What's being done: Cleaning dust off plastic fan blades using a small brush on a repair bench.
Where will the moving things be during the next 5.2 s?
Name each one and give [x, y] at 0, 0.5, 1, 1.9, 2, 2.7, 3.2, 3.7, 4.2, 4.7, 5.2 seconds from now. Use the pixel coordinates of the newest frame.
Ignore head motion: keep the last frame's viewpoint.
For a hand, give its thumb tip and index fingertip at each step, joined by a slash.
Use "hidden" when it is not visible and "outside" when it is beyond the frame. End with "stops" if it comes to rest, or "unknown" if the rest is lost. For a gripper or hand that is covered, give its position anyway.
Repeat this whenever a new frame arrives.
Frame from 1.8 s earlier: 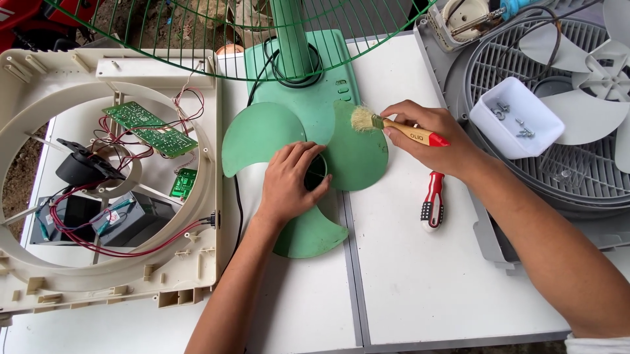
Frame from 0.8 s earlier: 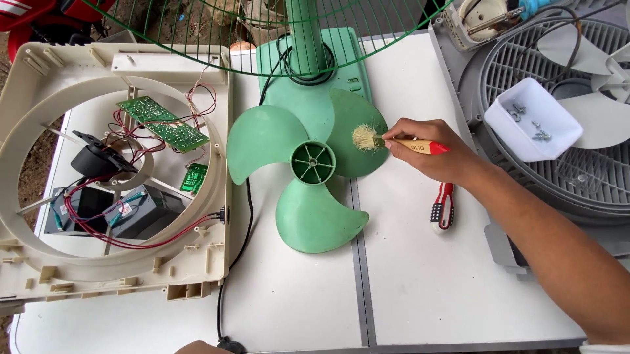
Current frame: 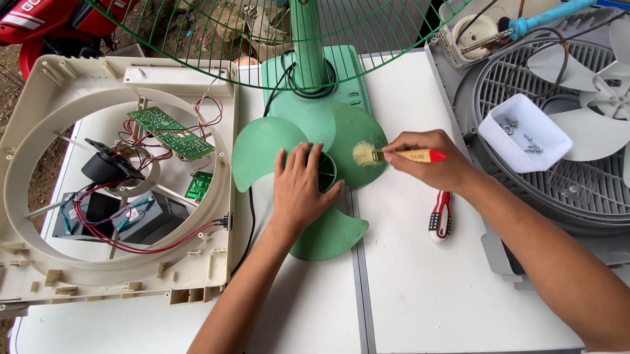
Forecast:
green three-blade fan propeller: [315, 171] [314, 183] stops
small wooden paintbrush with red tip: [399, 155] [395, 145] [400, 142] [414, 149] [410, 139] [418, 163] [422, 143] [389, 171] [372, 208] [374, 207] [393, 169]
left hand: [339, 184]/[319, 145] [331, 198]/[327, 166] [334, 202]/[333, 171] [335, 203]/[333, 171] [335, 204]/[332, 170] [335, 203]/[332, 171] [336, 204]/[332, 172] [338, 199]/[332, 170] [321, 190]/[332, 170] [320, 191]/[331, 169] [337, 197]/[327, 161]
right hand: [390, 161]/[386, 157] [391, 150]/[383, 148] [392, 147]/[385, 144] [409, 151]/[405, 158] [405, 138]/[398, 144] [410, 151]/[425, 168] [408, 125]/[421, 151] [378, 177]/[381, 176] [365, 209]/[371, 212] [364, 208]/[370, 213] [384, 171]/[389, 176]

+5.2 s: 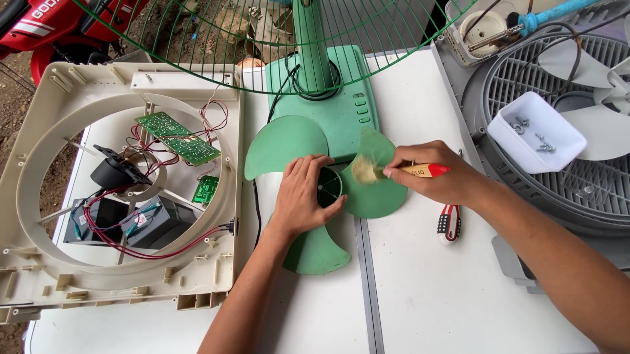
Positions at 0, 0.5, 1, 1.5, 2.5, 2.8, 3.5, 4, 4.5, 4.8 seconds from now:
green three-blade fan propeller: [323, 185] [324, 186] [321, 183] [321, 184] [319, 179] [329, 192] [337, 196] [322, 176] stops
small wooden paintbrush with red tip: [400, 171] [429, 149] [430, 141] [432, 142] [444, 136] [443, 137] [423, 128] [409, 138] [390, 163] [391, 149]
left hand: [343, 199]/[332, 163] [345, 198]/[336, 169] [343, 194]/[333, 167] [339, 197]/[332, 166] [336, 194]/[326, 160] [339, 214]/[350, 177] [361, 207]/[334, 171] [338, 185]/[330, 149] [340, 191]/[337, 157] [339, 191]/[337, 157]
right hand: [390, 173]/[396, 178] [419, 148]/[423, 158] [417, 137]/[421, 145] [418, 141]/[420, 151] [432, 117]/[434, 140] [431, 117]/[434, 139] [417, 129]/[411, 123] [402, 139]/[396, 128] [384, 168]/[372, 161] [385, 157]/[375, 145]

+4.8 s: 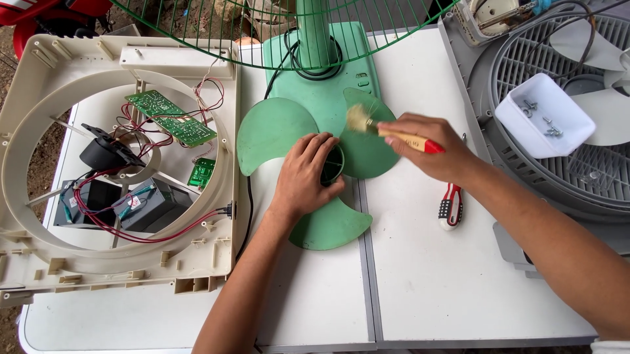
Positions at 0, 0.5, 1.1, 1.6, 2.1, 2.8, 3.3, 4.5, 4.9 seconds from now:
small wooden paintbrush with red tip: [394, 133] [395, 155] [409, 121] [405, 146] [413, 123] [415, 120] [418, 129] [412, 116] [404, 118]
right hand: [388, 141]/[377, 128] [391, 158]/[383, 158] [404, 119]/[396, 116] [400, 149]/[397, 153] [409, 121]/[405, 127] [406, 121]/[403, 118] [412, 125]/[410, 132] [401, 117]/[400, 115] [395, 127]/[390, 111]

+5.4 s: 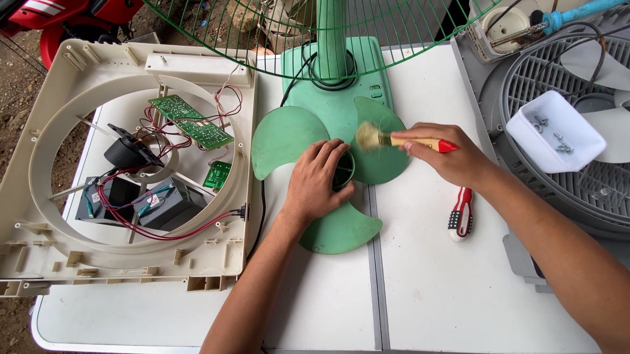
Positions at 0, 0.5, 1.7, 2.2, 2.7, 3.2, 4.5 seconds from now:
small wooden paintbrush with red tip: [407, 142] [407, 125] [441, 142] [439, 133] [402, 159] [397, 158] [417, 140]
right hand: [408, 146]/[392, 136] [406, 133]/[395, 117] [445, 140]/[431, 147] [442, 134]/[427, 132] [402, 160]/[389, 161] [395, 163]/[380, 160] [419, 139]/[411, 142]

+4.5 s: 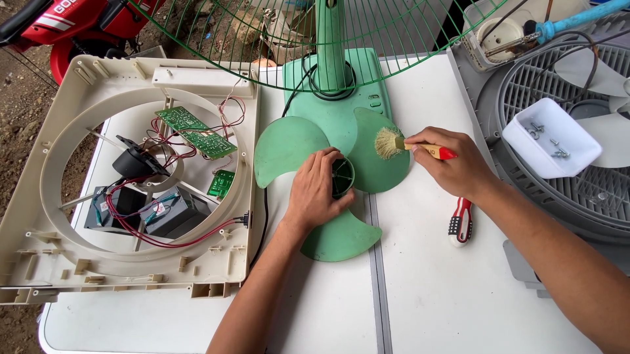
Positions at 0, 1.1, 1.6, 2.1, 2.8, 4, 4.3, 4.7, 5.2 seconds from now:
green three-blade fan propeller: [335, 176] [334, 175] [335, 175] [337, 176] [354, 190] [374, 164] [338, 178] [328, 178] [329, 143]
small wooden paintbrush with red tip: [415, 148] [425, 152] [409, 174] [457, 108] [441, 113] [474, 108] [422, 128] [419, 131] [433, 134]
left hand: [351, 188]/[341, 159] [350, 188]/[341, 159] [351, 188]/[341, 159] [352, 186]/[346, 161] [325, 166]/[338, 149] [282, 157]/[290, 160] [378, 195]/[361, 155] [339, 194]/[341, 151] [342, 170]/[321, 147]
right hand: [417, 147]/[409, 149] [423, 154]/[425, 160] [409, 181]/[405, 184] [442, 113]/[439, 102] [430, 131]/[430, 115] [458, 111]/[468, 103] [415, 141]/[418, 126] [409, 146]/[409, 135] [416, 143]/[417, 132]

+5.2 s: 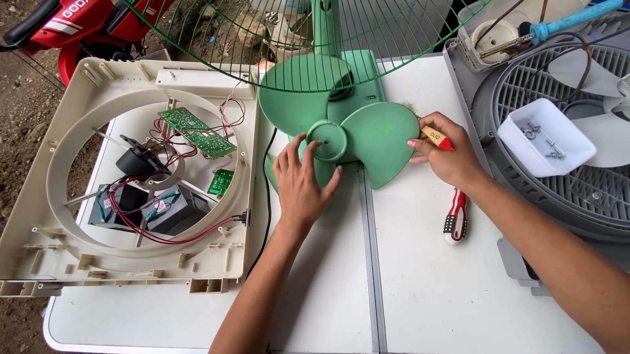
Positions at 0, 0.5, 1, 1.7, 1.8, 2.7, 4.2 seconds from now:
green three-blade fan propeller: [327, 142] [322, 149] [339, 155] [348, 158] stops
small wooden paintbrush with red tip: [429, 133] [413, 138] [407, 169] [390, 157] [384, 153] [381, 159] [385, 173]
left hand: [339, 169]/[318, 145] [332, 171]/[320, 136] [350, 178]/[319, 141] [359, 181]/[323, 153] [357, 180]/[324, 153] [335, 181]/[327, 154] [336, 180]/[331, 158]
right hand: [412, 142]/[413, 131] [407, 149]/[398, 138] [402, 170]/[391, 166] [381, 160]/[371, 148] [370, 155]/[362, 145] [370, 158]/[361, 153] [376, 173]/[373, 177]

